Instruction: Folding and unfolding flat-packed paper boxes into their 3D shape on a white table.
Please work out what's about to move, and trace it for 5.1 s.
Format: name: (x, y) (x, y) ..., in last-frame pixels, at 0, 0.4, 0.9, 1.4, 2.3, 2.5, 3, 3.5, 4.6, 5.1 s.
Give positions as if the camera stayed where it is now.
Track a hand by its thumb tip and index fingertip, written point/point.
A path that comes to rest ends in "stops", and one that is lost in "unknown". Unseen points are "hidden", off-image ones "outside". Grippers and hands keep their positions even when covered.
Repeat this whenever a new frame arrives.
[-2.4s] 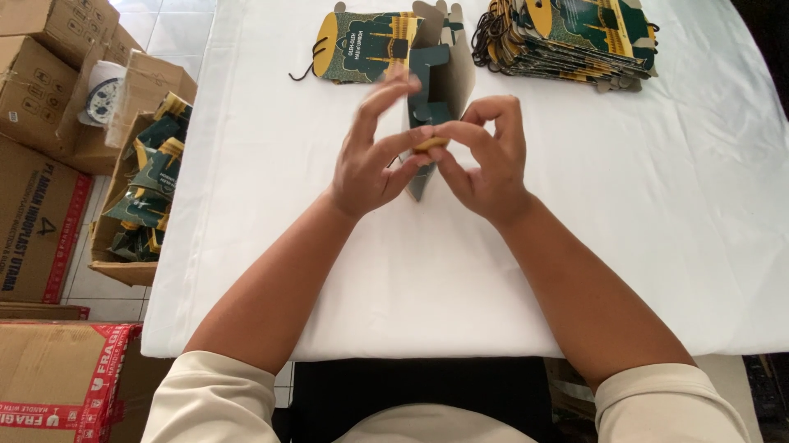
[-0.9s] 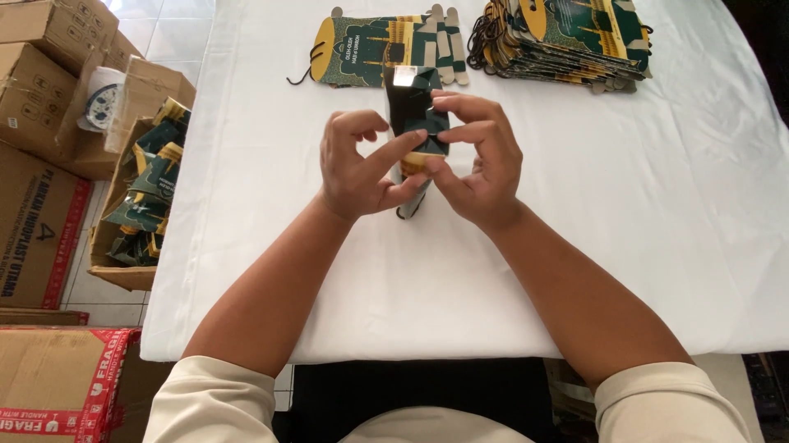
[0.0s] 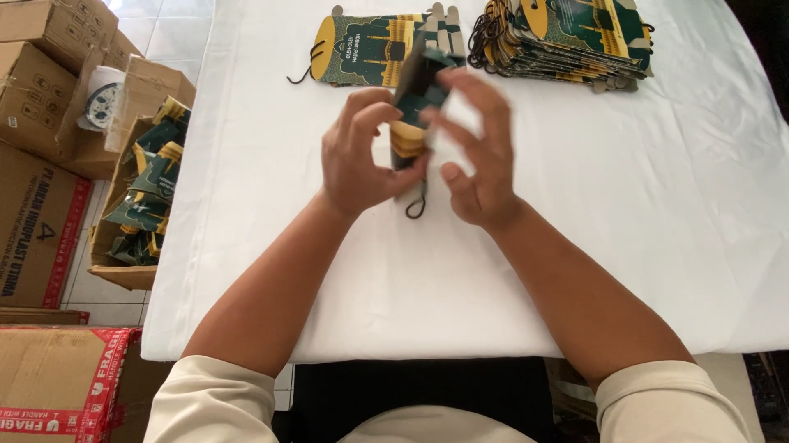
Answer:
green and yellow paper gift box with cord handle: (419, 108) (436, 110) (433, 126) (431, 127) (414, 124) (412, 126) (416, 124) (415, 125) (413, 116) (412, 118)
left hand: (424, 147)/(393, 114) (399, 139)/(398, 117) (423, 152)/(390, 141) (419, 159)/(388, 144) (386, 133)/(417, 117) (410, 132)/(416, 125) (424, 143)/(431, 123) (422, 144)/(427, 138) (420, 140)/(420, 138) (413, 120)/(411, 129)
right hand: (450, 164)/(424, 114) (459, 113)/(448, 103) (434, 127)/(438, 126) (434, 128)/(439, 129) (443, 134)/(423, 103) (430, 135)/(422, 113) (433, 127)/(423, 104) (429, 131)/(420, 104) (427, 137)/(434, 132) (424, 141)/(426, 123)

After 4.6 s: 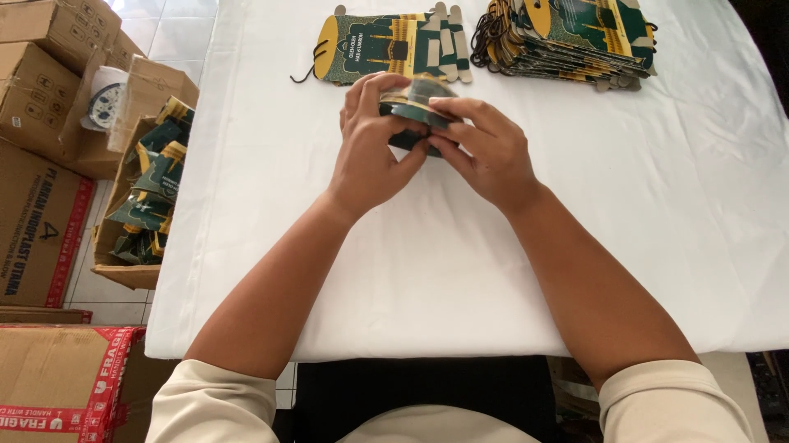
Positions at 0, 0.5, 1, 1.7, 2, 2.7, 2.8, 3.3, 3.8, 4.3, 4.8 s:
green and yellow paper gift box with cord handle: (417, 114) (416, 116) (420, 102) (415, 108) (430, 124) (438, 130) (437, 130) (439, 132) (417, 106) (425, 131) (429, 116)
left hand: (424, 138)/(423, 137) (417, 119)/(414, 128) (398, 125)/(384, 99) (442, 185)/(418, 92) (436, 168)/(419, 133) (444, 182)/(415, 134) (444, 182)/(414, 132) (445, 185)/(418, 134) (439, 154)/(393, 88) (430, 178)/(401, 114) (419, 133)/(394, 101)
right hand: (431, 135)/(438, 130) (428, 139)/(430, 121) (447, 123)/(452, 96) (455, 153)/(428, 111) (451, 134)/(443, 101) (456, 113)/(466, 101) (454, 114)/(464, 99) (462, 120)/(455, 80) (418, 152)/(455, 76) (435, 156)/(443, 111) (440, 138)/(482, 76)

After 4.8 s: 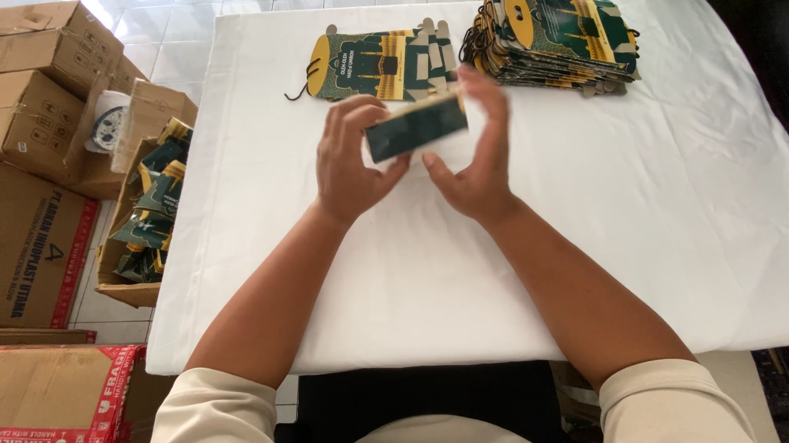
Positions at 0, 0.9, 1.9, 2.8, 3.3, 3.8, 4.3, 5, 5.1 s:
green and yellow paper gift box with cord handle: (415, 128) (411, 130) (396, 120) (404, 128) (409, 133) (408, 138) (409, 145) (412, 158) (411, 158)
left hand: (407, 144)/(381, 115) (418, 164)/(361, 91) (408, 157)/(360, 85) (422, 162)/(348, 88) (392, 136)/(389, 119) (397, 140)/(376, 124) (399, 140)/(360, 76) (393, 140)/(386, 130) (392, 139)/(387, 128)
right hand: (426, 149)/(463, 89) (423, 139)/(442, 88) (574, 86)/(567, 96) (431, 130)/(430, 95) (430, 132)/(426, 110) (430, 133)/(438, 110) (435, 142)/(457, 92) (440, 148)/(451, 134) (439, 147)/(453, 138)

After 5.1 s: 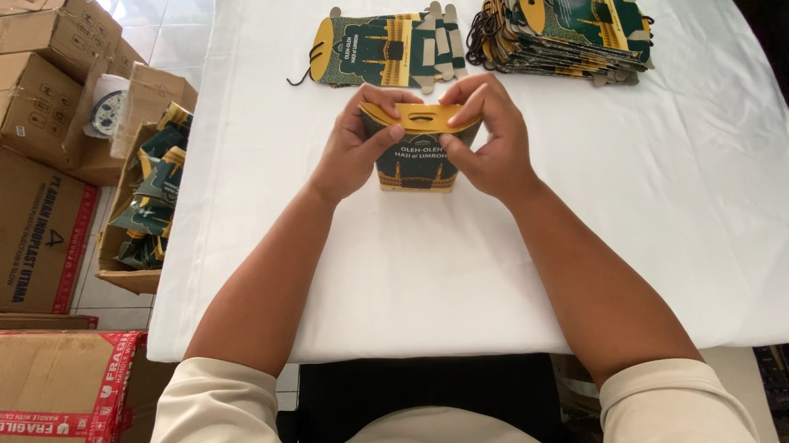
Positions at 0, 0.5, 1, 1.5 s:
left hand: (398, 126)/(393, 115) (413, 128)/(395, 119) (411, 118)/(404, 132) (404, 129)/(394, 121)
right hand: (446, 135)/(461, 126) (439, 126)/(427, 108) (448, 110)/(448, 117) (471, 118)/(439, 116)

